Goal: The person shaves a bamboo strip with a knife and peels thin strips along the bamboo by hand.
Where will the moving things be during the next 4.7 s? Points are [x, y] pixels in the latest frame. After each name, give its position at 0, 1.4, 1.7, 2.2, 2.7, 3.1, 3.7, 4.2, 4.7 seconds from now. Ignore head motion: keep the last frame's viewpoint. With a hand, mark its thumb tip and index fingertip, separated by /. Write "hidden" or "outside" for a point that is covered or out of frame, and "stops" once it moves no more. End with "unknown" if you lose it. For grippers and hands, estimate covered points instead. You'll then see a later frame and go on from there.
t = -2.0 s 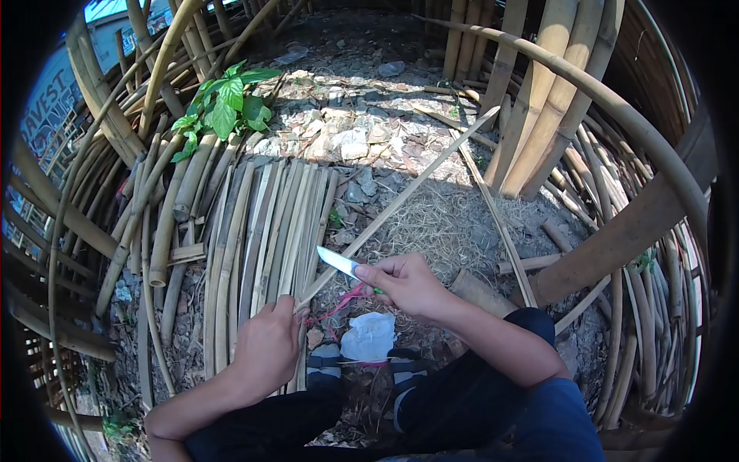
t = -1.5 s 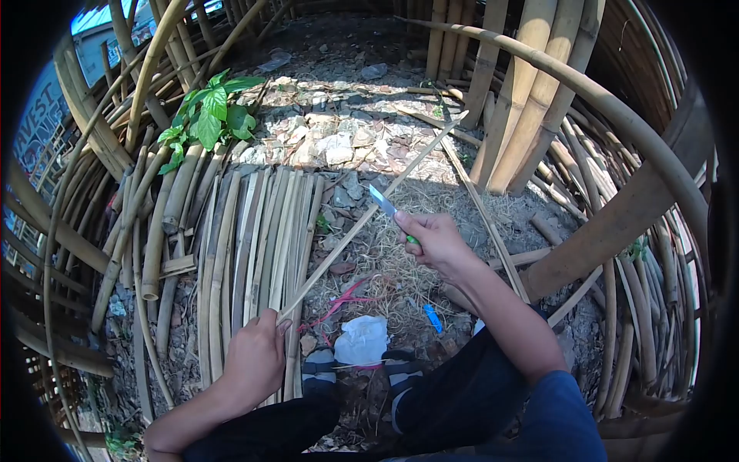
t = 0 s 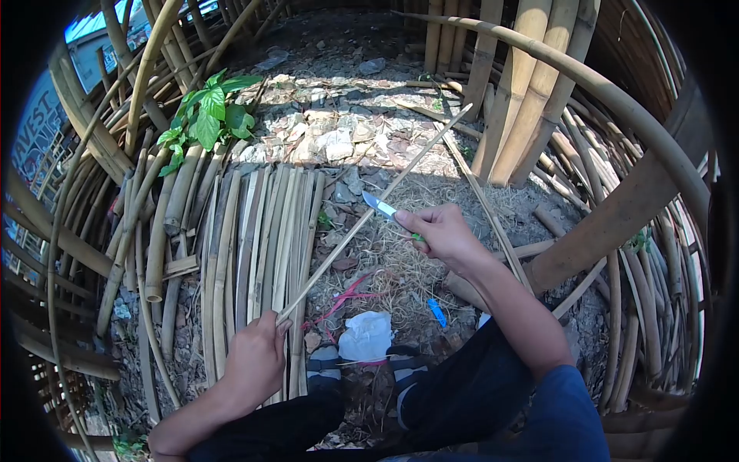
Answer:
long flat bamboo strip: [369, 214] [351, 208] [373, 208] [373, 215] [365, 220] [355, 217] [372, 233] [366, 235] [351, 217]
knife with green handle: [393, 215] [494, 158] [412, 201] [455, 172] [327, 314] [345, 283] [443, 170] [354, 290] [358, 263]
left hand: [282, 326]/[272, 333] [266, 332]/[259, 341] [278, 334]/[270, 343] [283, 330]/[274, 342] [290, 309]/[297, 332] [283, 302]/[293, 340] [287, 319]/[294, 356] [289, 310]/[298, 343] [278, 300]/[287, 339]
right hand: [395, 214]/[402, 239] [487, 156]/[479, 176] [411, 202]/[427, 217] [458, 177]/[465, 192] [325, 324]/[351, 315] [336, 292]/[367, 285] [438, 176]/[452, 194] [353, 299]/[372, 296] [348, 280]/[372, 275]

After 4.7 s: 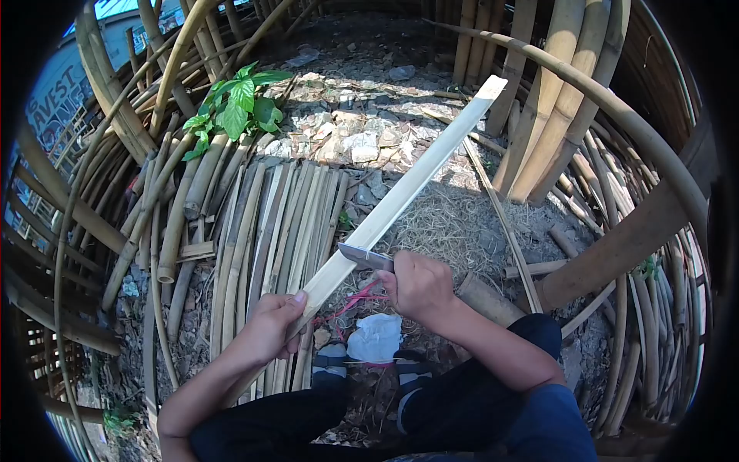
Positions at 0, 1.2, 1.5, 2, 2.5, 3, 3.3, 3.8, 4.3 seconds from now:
long flat bamboo strip: [381, 217] [388, 230] [390, 227] [382, 232] [404, 249] [408, 240] [398, 247] [409, 246] [397, 242]
knife with green handle: [383, 262] [403, 246] [433, 214] [466, 172] [518, 185] [507, 188] [424, 236] [495, 184] [543, 188]
left hand: [302, 291]/[306, 330] [303, 304]/[300, 342] [302, 304]/[298, 343] [295, 307]/[294, 345] [302, 325]/[297, 359] [306, 317]/[300, 354] [304, 322]/[297, 358] [304, 327]/[299, 361] [292, 326]/[290, 362]
right hand: [372, 278]/[396, 276] [397, 261]/[416, 262] [433, 219]/[447, 225] [464, 181]/[476, 190] [513, 185]/[519, 199] [511, 190]/[511, 205] [429, 245]/[443, 245] [494, 191]/[503, 200] [543, 189]/[542, 206]

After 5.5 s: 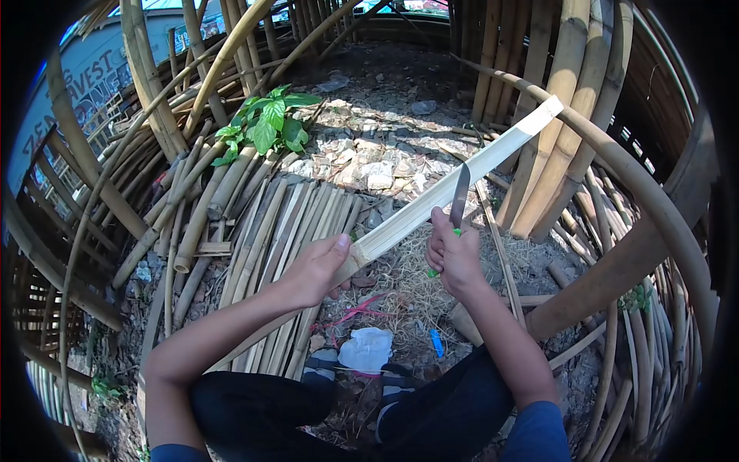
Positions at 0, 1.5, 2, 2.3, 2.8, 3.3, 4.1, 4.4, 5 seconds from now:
long flat bamboo strip: [393, 231] [391, 247] [388, 246] [376, 244] [391, 257] [393, 247] [384, 235] [380, 240] [377, 231]
knife with green handle: [456, 217] [355, 289] [409, 245] [415, 261] [341, 302] [353, 293] [394, 256] [390, 262] [391, 254]
left hand: [348, 233]/[354, 259] [334, 297]/[328, 308] [328, 297]/[323, 311] [313, 299]/[311, 313] [326, 300]/[326, 317] [332, 291]/[329, 309] [323, 283]/[321, 303] [324, 283]/[321, 304] [320, 278]/[322, 299]
right hand: [434, 210]/[427, 225] [353, 296]/[371, 302] [407, 253]/[419, 269] [411, 264]/[420, 284] [339, 307]/[356, 307] [349, 297]/[371, 297] [387, 260]/[409, 269] [388, 263]/[393, 282] [386, 261]/[408, 266]

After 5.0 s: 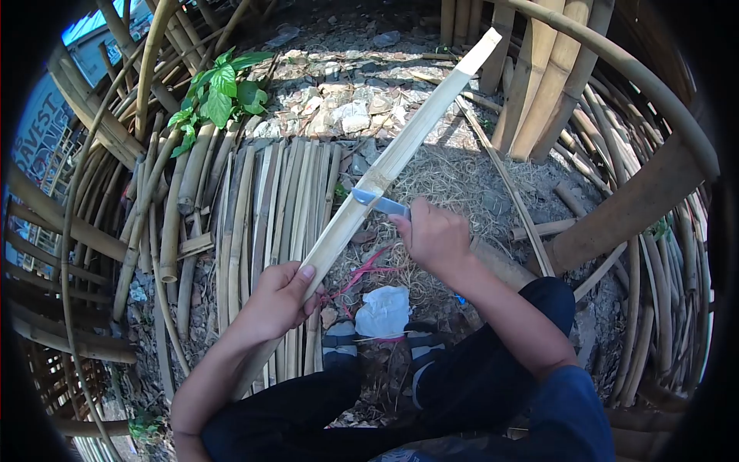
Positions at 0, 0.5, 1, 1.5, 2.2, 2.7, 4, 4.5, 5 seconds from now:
knife with green handle: [396, 209] [394, 224] [415, 215] [387, 224] [394, 226] [391, 219] [387, 223] [398, 227] [384, 234]
left hand: [313, 264]/[322, 289] [310, 274]/[317, 300] stops
right hand: [392, 219]/[419, 220] [391, 236]/[417, 234] [422, 219]/[404, 244] [401, 239]/[404, 244] [398, 240]/[408, 246] [390, 231]/[393, 252] [386, 231]/[387, 259] [401, 231]/[408, 245] [388, 234]/[392, 268]

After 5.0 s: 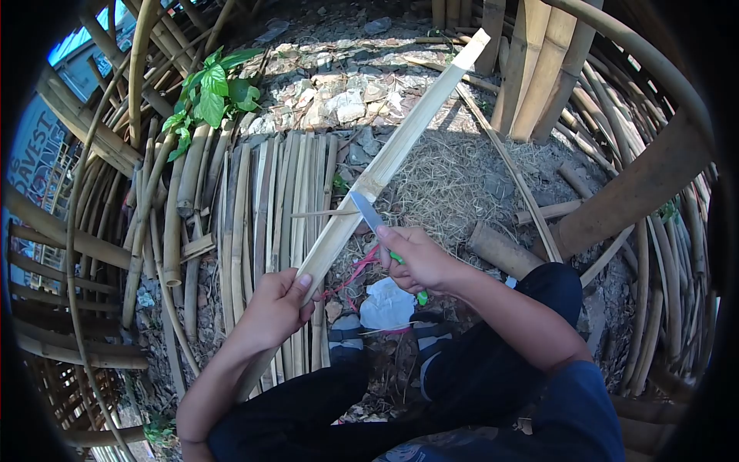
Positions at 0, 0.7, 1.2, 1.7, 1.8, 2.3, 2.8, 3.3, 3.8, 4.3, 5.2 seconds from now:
long flat bamboo strip: [367, 187] [367, 191] [390, 197] [387, 196] [381, 191] [380, 188] [375, 191] [384, 197] [384, 196] [376, 193] [382, 196]
knife with green handle: [378, 226] [371, 243] [349, 281] [343, 291] [349, 277] [374, 240] [392, 228] [360, 264] [390, 225] [365, 262] [395, 226]
left hand: [309, 273]/[318, 298] [309, 265]/[318, 293] [322, 273]/[333, 298] [317, 279]/[330, 296] [316, 270]/[327, 297] [315, 264]/[318, 303] [308, 271]/[313, 304] [320, 272]/[330, 304] [319, 270]/[329, 303] [308, 274]/[306, 316] [310, 282]/[308, 319]
right hand: [382, 227]/[389, 262] [377, 255]/[380, 262] [349, 285]/[355, 302] [344, 295]/[350, 312] [350, 283]/[353, 299] [381, 244]/[383, 256] [399, 236]/[402, 257] [359, 271]/[365, 290] [393, 229]/[399, 244] [368, 265]/[378, 282] [398, 237]/[409, 259]

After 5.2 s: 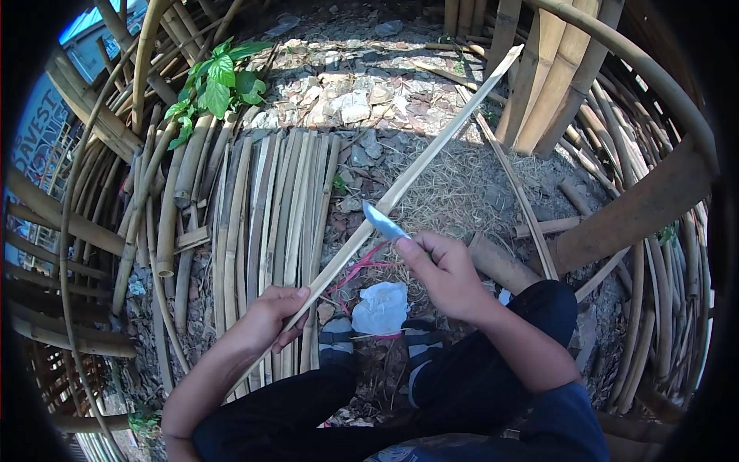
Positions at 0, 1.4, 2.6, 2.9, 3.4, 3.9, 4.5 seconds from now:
long flat bamboo strip: [386, 203] [402, 220] [375, 197] [408, 223] [404, 212] [395, 206] [385, 200]
knife with green handle: [397, 236] [405, 236] [372, 256] [343, 287] [352, 277] [380, 240] [379, 251]
left hand: [306, 287]/[302, 324] [320, 293]/[321, 326] [315, 290]/[314, 292] [337, 300]/[340, 296] [330, 291]/[327, 296] [326, 287]/[316, 301] [321, 287]/[314, 302]
right hand: [399, 247]/[408, 269] [397, 249]/[414, 245] [375, 270]/[370, 291] [346, 286]/[357, 323] [355, 279]/[375, 316] [387, 242]/[407, 269] [374, 264]/[387, 267]

